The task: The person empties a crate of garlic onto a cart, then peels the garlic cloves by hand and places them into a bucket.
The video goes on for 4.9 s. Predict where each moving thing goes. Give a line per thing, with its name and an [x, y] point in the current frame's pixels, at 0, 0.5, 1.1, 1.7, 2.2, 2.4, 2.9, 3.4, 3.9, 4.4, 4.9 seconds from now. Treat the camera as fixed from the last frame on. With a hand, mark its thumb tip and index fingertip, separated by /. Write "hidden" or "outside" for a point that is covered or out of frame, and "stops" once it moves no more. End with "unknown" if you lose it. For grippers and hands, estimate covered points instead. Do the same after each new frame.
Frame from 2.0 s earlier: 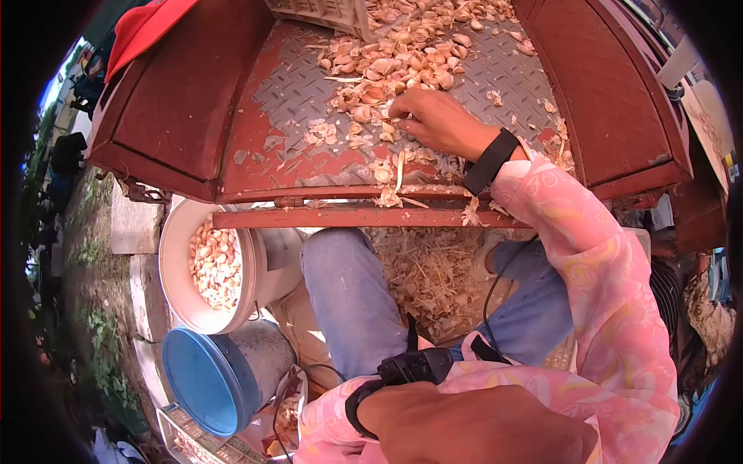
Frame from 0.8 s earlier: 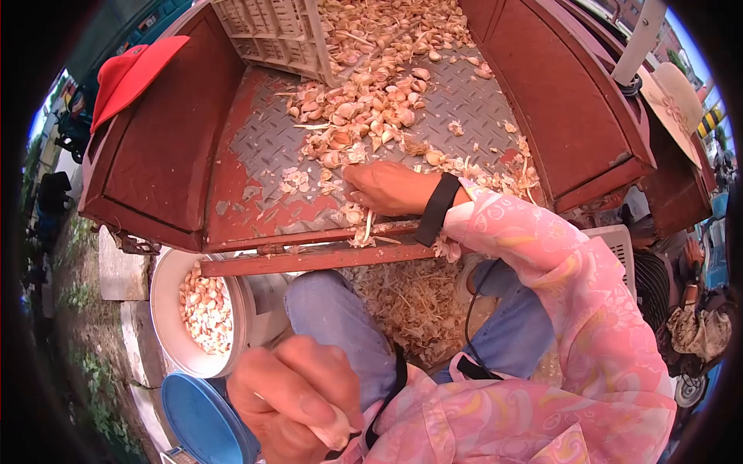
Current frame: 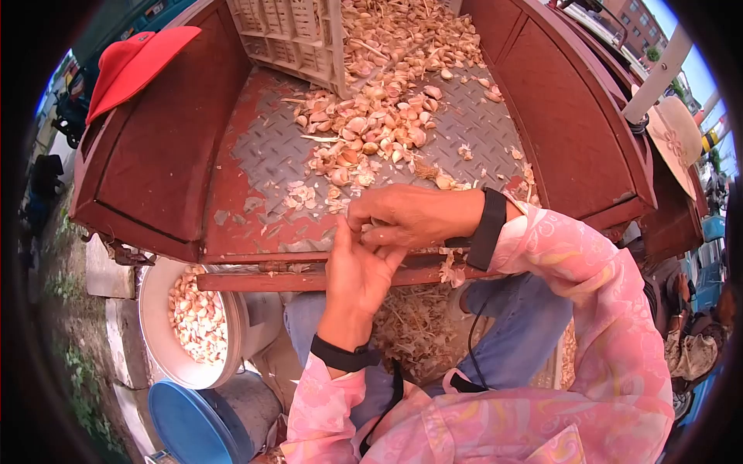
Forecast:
small garlic bits: [367, 230] [358, 253] [335, 295] [243, 449] hidden hidden hidden hidden hidden hidden hidden
garlic clove: [445, 182] [445, 182] [445, 182] [447, 201] [448, 217] [447, 217] [426, 263] [436, 274] [443, 275] [422, 282] [429, 270]
left hand: [345, 214]/[372, 207] [333, 219]/[359, 217] [320, 262]/[334, 264] [218, 433]/[229, 434] [234, 460]/outside [252, 409]/[258, 414] [414, 253]/[405, 235] [431, 271]/[421, 257] [381, 266]/[379, 261] outside outside/[637, 459]
right hand: [374, 221]/[367, 215] [377, 168]/[373, 156] [338, 227]/[338, 212] [434, 199]/[421, 182] [436, 229]/[432, 186] [451, 224]/[445, 202] [438, 266]/[430, 246] [435, 289]/[437, 265] [441, 272]/[432, 268] [420, 288]/[414, 276] [429, 276]/[424, 265]

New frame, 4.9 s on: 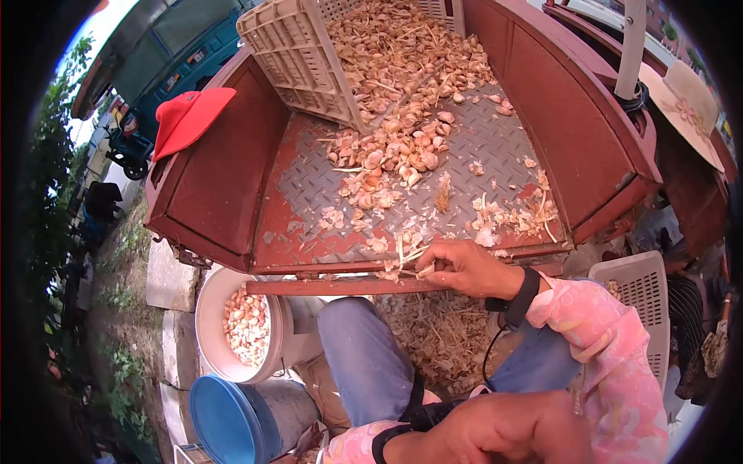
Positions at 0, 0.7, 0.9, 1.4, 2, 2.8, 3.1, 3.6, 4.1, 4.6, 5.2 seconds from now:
pile of unpeeled garlic: [395, 104] [395, 104] [395, 104] [395, 104] [395, 104] [395, 104] [395, 104] [395, 104] [395, 104] [377, 100] [396, 109]
garlic clove: [425, 271] [428, 252] [446, 259] [426, 287] [401, 318] hidden hidden hidden hidden hidden hidden
garlic clove: hidden [453, 411] [250, 313] hidden hidden hidden hidden hidden hidden hidden hidden
left hand: outside [421, 414]/[416, 370] [234, 318]/[234, 306] [320, 299]/[318, 290] [383, 305]/[397, 294] [238, 313]/[228, 303] [419, 290]/[408, 242] [353, 250]/[338, 211] [352, 216]/[335, 163] [352, 212]/[336, 164] [350, 209]/[334, 161]
right hand: [428, 278]/[425, 270] [429, 257]/[425, 246] [452, 272]/[444, 250] [486, 443]/[487, 443] [417, 319]/[408, 310] [453, 213]/[451, 178] [423, 318]/[404, 292] [441, 201]/[436, 186] [328, 55]/[328, 49] [325, 80]/[332, 79] [383, 36]/[385, 26]

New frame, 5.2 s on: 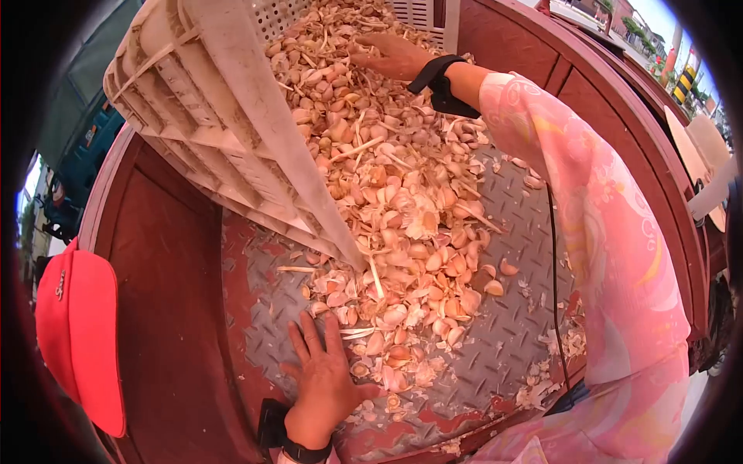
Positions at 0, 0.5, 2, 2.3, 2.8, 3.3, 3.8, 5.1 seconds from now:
pile of unpeeled garlic: [383, 186] [377, 175] [419, 206] [397, 193] [380, 200] [413, 203] [455, 261] [497, 341]
left hand: [377, 392]/[325, 320] [378, 390]/[324, 310] [372, 393]/[322, 311] [374, 393]/[325, 311] [370, 391]/[324, 315] [375, 393]/[328, 310] [370, 381]/[329, 319] [517, 399]/[500, 403]
right hand: [353, 63]/[352, 44] [338, 145]/[353, 127] [408, 233]/[391, 213] [453, 69]/[452, 55] [438, 73]/[443, 71] [438, 164]/[429, 150] [462, 244]/[453, 201] [527, 407]/[527, 402]

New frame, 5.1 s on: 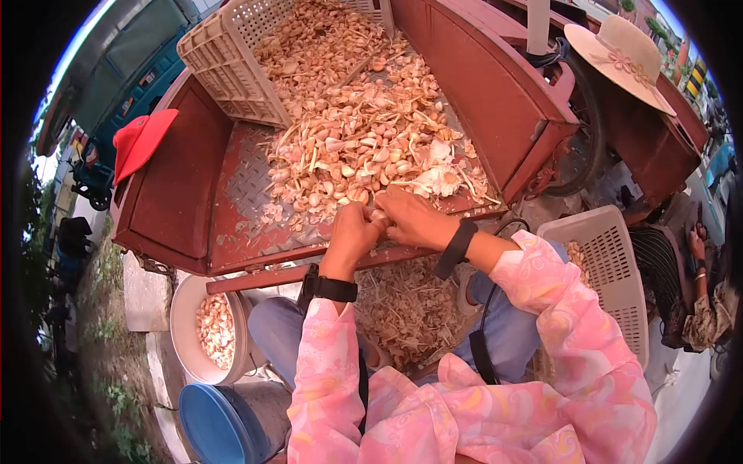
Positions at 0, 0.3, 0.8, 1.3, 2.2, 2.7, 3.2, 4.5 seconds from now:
garlic clove: [376, 213] [380, 219] [372, 241] [370, 212] [348, 240] [342, 249] [353, 253] [362, 273]
left hand: [381, 215]/[369, 220] [380, 226]/[377, 225] [372, 242]/[371, 244] [339, 212]/[353, 219] [340, 251]/[344, 244] [343, 254]/[349, 238] [355, 262]/[367, 259] [353, 267]/[362, 255]
right hand: [391, 226]/[383, 211] [384, 229]/[374, 209] [378, 251]/[372, 236] [370, 218]/[370, 204] [358, 246]/[355, 230] [361, 250]/[359, 236] [352, 253]/[367, 254] [370, 276]/[371, 264]

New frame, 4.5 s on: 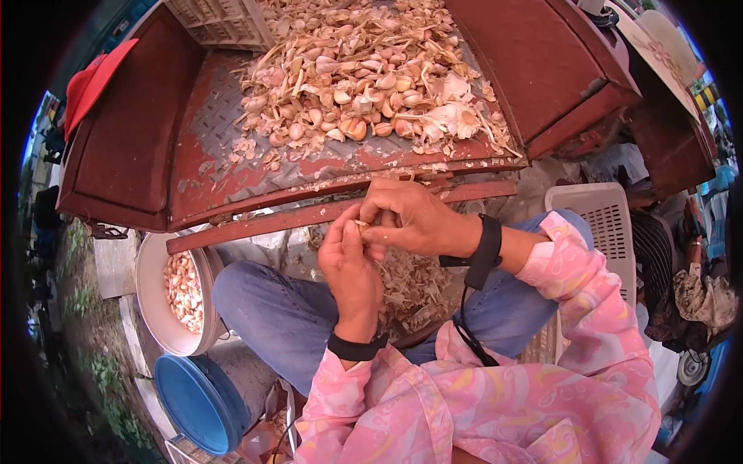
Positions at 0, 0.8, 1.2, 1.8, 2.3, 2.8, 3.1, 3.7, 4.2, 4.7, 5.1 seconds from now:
garlic clove: hidden hidden [368, 139] [367, 158] [361, 174] [364, 187] [328, 202] hidden hidden hidden hidden
garlic clove: hidden hidden hidden hidden hidden hidden hidden hidden hidden [315, 148] [290, 198]
left hand: [348, 220]/[357, 204] [159, 277]/[157, 269] [354, 167]/[350, 157] [371, 172]/[362, 152] [351, 177]/[352, 173] [351, 185]/[355, 172] [317, 203]/[325, 184] outside outside [153, 290]/[144, 280] [292, 206]/[287, 184]
right hand: [369, 232]/[371, 216] [384, 135]/[375, 123] [378, 144]/[366, 128] [365, 164]/[372, 154] [363, 164]/[366, 168] [361, 178]/[364, 171] [367, 169]/[379, 178] [371, 136]/[366, 128] [335, 142]/[331, 134] [327, 150]/[325, 142] [298, 199]/[296, 199]

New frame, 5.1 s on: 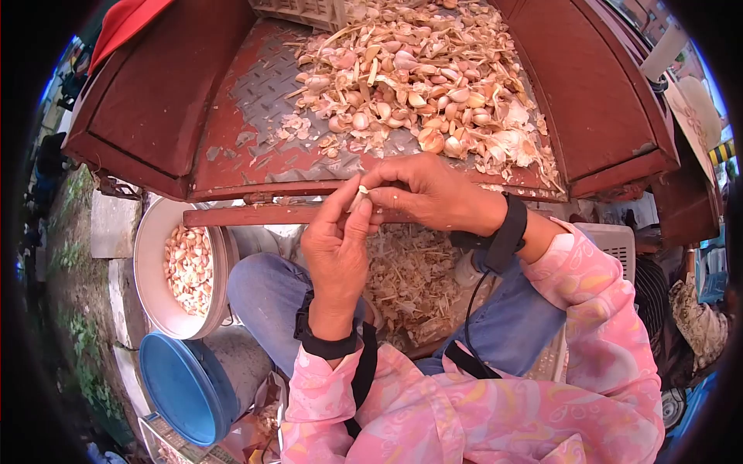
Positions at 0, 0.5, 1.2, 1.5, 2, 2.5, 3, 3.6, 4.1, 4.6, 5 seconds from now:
garlic clove: [362, 193] [392, 211] [338, 242] [300, 266] [204, 325] hidden hidden hidden hidden hidden hidden
garlic clove: hidden hidden hidden hidden hidden [379, 179] [394, 188] [459, 357] [251, 383] [145, 365] hidden
left hand: [366, 202]/[359, 176] [398, 219]/[397, 209] outside outside [212, 350]/[196, 305] [384, 179]/[376, 160] [394, 188]/[391, 178] [426, 358]/[477, 325] outside [143, 380]/[132, 339] [292, 269]/[331, 254]
right hand: [374, 196]/[367, 195] [407, 220]/[419, 202] [449, 133]/[457, 123] [437, 135]/[436, 121] [403, 130]/[403, 117] [388, 189]/[390, 172] [407, 203]/[407, 180] [413, 189]/[410, 185] [396, 211]/[395, 204] [387, 214]/[388, 205] [350, 286]/[337, 272]

